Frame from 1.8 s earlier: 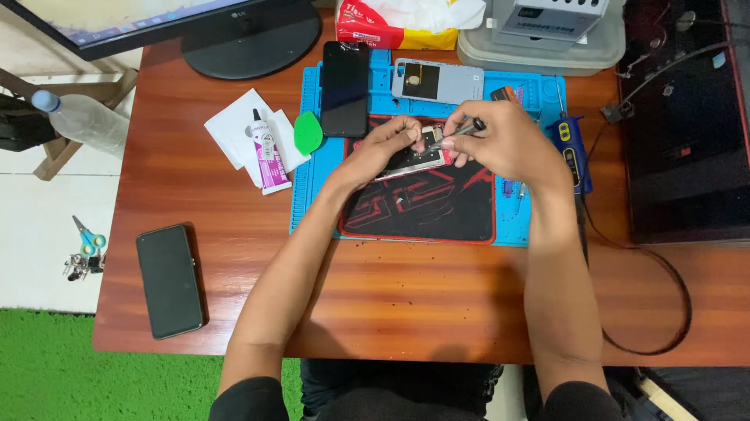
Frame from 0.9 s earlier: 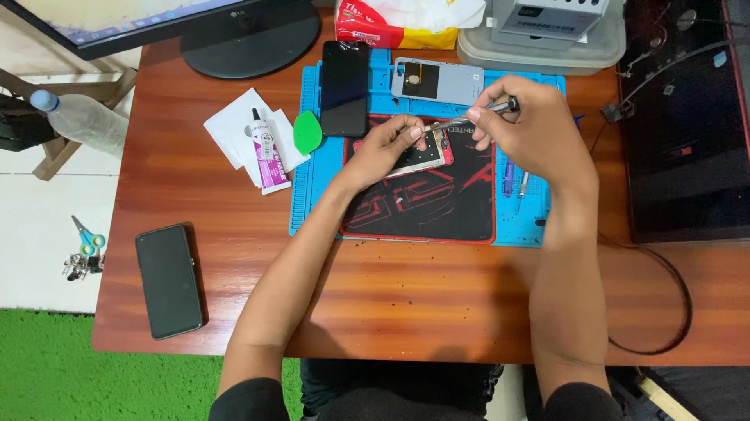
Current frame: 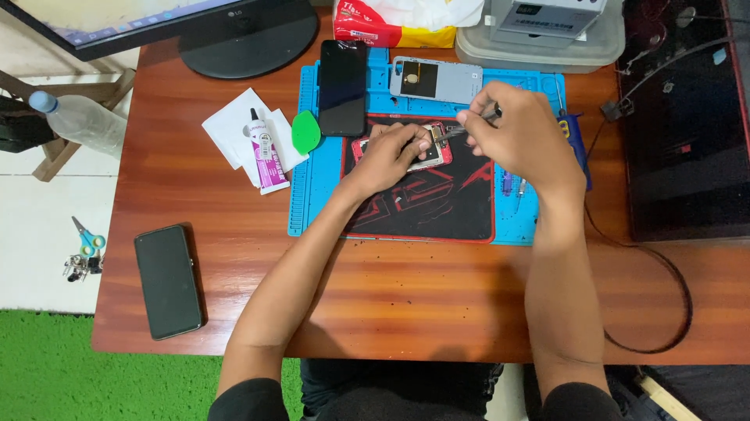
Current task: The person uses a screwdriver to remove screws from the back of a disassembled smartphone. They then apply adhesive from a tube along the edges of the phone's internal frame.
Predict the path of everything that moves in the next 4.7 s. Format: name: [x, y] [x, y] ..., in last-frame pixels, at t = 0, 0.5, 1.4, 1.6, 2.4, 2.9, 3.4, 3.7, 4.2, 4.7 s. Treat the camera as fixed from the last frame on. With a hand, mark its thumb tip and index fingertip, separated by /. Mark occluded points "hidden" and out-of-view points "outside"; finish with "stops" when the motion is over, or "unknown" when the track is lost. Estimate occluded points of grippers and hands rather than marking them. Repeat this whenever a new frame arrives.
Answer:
right hand: [470, 120]/[467, 124] [471, 119]/[476, 120] [468, 123]/[472, 123] [467, 124]/[470, 123] [451, 125]/[453, 109] [453, 123]/[458, 106] [452, 126]/[455, 105] [455, 126]/[455, 105] [455, 131]/[454, 111] [450, 125]/[458, 113]

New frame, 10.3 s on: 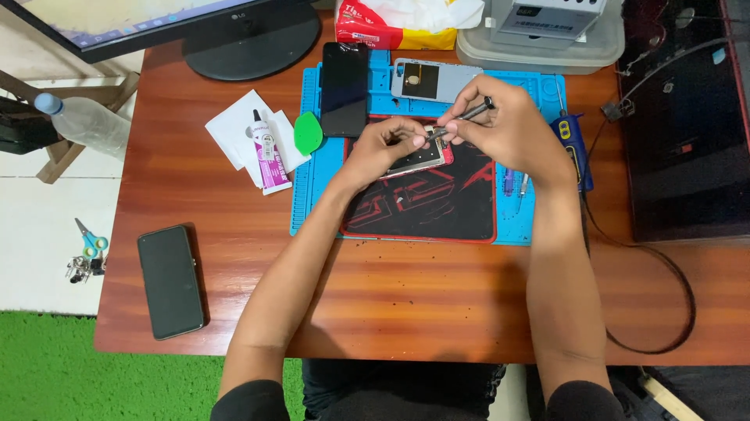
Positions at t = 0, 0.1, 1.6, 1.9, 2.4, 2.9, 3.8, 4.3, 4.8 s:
black precision screwdriver: [459, 119] [460, 119] [463, 106] [460, 107] [454, 108] [456, 105] [449, 107] [449, 107] [460, 102]
left hand: [423, 141]/[426, 136] [422, 141]/[425, 139] [407, 119]/[416, 126] [408, 120]/[416, 129] [407, 119]/[413, 127] [401, 115]/[410, 123] [398, 113]/[408, 125] [398, 112]/[407, 122] [397, 111]/[404, 107]
right hand: [448, 122]/[457, 119] [449, 123]/[455, 120] [455, 104]/[468, 100] [452, 106]/[463, 104] [442, 103]/[456, 99] [444, 98]/[458, 97] [437, 102]/[446, 101] [437, 104]/[445, 103] [450, 96]/[462, 94]

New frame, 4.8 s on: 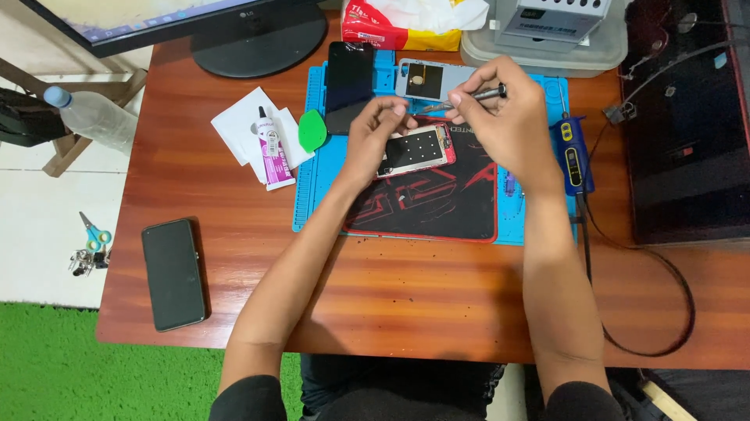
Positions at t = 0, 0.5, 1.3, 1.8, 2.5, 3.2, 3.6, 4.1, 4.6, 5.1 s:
black precision screwdriver: [464, 101] [474, 98] [440, 117] [420, 121] [422, 127] [422, 125] [421, 127] [419, 128] [417, 130] [410, 135]
opened red smartphone: [408, 151] [409, 150] [434, 153] [427, 155] stops
left hand: [401, 109]/[409, 106] [389, 190]/[386, 130] [405, 180]/[408, 132] [406, 182]/[401, 134] [394, 185]/[403, 137] stops
right hand: [454, 94]/[466, 93] [461, 93]/[474, 90] [432, 120]/[433, 103] [414, 128]/[413, 109] [418, 142]/[416, 127] [418, 135]/[416, 122] [417, 140]/[415, 126] [414, 142]/[412, 128] [409, 145]/[407, 130] [405, 146]/[407, 132]

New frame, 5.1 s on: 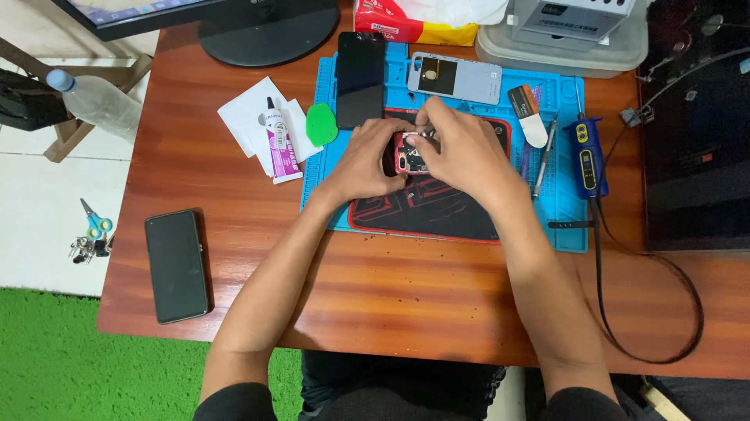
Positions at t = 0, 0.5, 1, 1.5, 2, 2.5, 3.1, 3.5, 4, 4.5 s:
black precision screwdriver: [423, 132] [423, 132] [423, 133] [423, 131] [418, 136] [433, 122] [428, 122] [433, 115] stops
left hand: [403, 183]/[414, 130] [403, 184]/[412, 128] [402, 183]/[412, 128] [402, 183]/[412, 128] [403, 168]/[409, 135] [405, 151]/[408, 139] [395, 142]/[402, 137] [386, 128]/[395, 128] stops
right hand: [418, 143]/[420, 129] [413, 141]/[413, 121] [413, 142]/[411, 122] [417, 138]/[414, 122] [411, 143]/[410, 121] [426, 122]/[434, 106] [420, 125]/[426, 112] [429, 113]/[437, 101] [429, 108]/[438, 97] [425, 107]/[441, 101]

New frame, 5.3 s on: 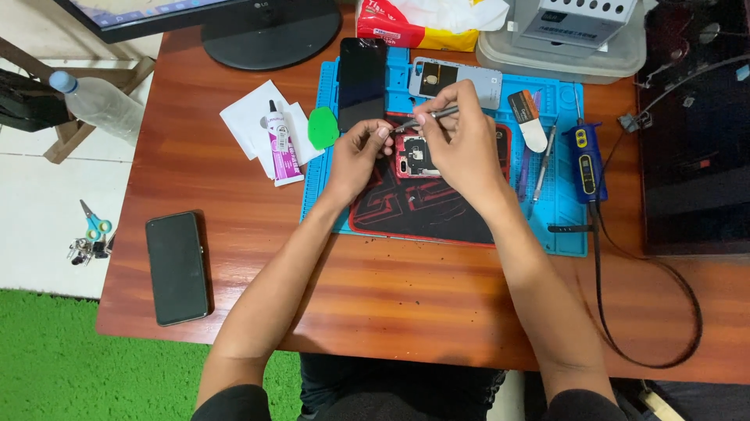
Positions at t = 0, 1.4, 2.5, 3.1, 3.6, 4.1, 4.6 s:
left hand: [386, 130]/[392, 128] [420, 182]/[405, 122] [420, 195]/[408, 140] [422, 195]/[407, 140] [420, 195]/[407, 141] [420, 195]/[407, 140] [422, 178]/[407, 135]
right hand: [423, 116]/[435, 107] [419, 124]/[422, 108] [421, 134]/[416, 108] [419, 130]/[422, 110] [419, 132]/[420, 114] [422, 135]/[423, 112] [417, 137]/[414, 111]

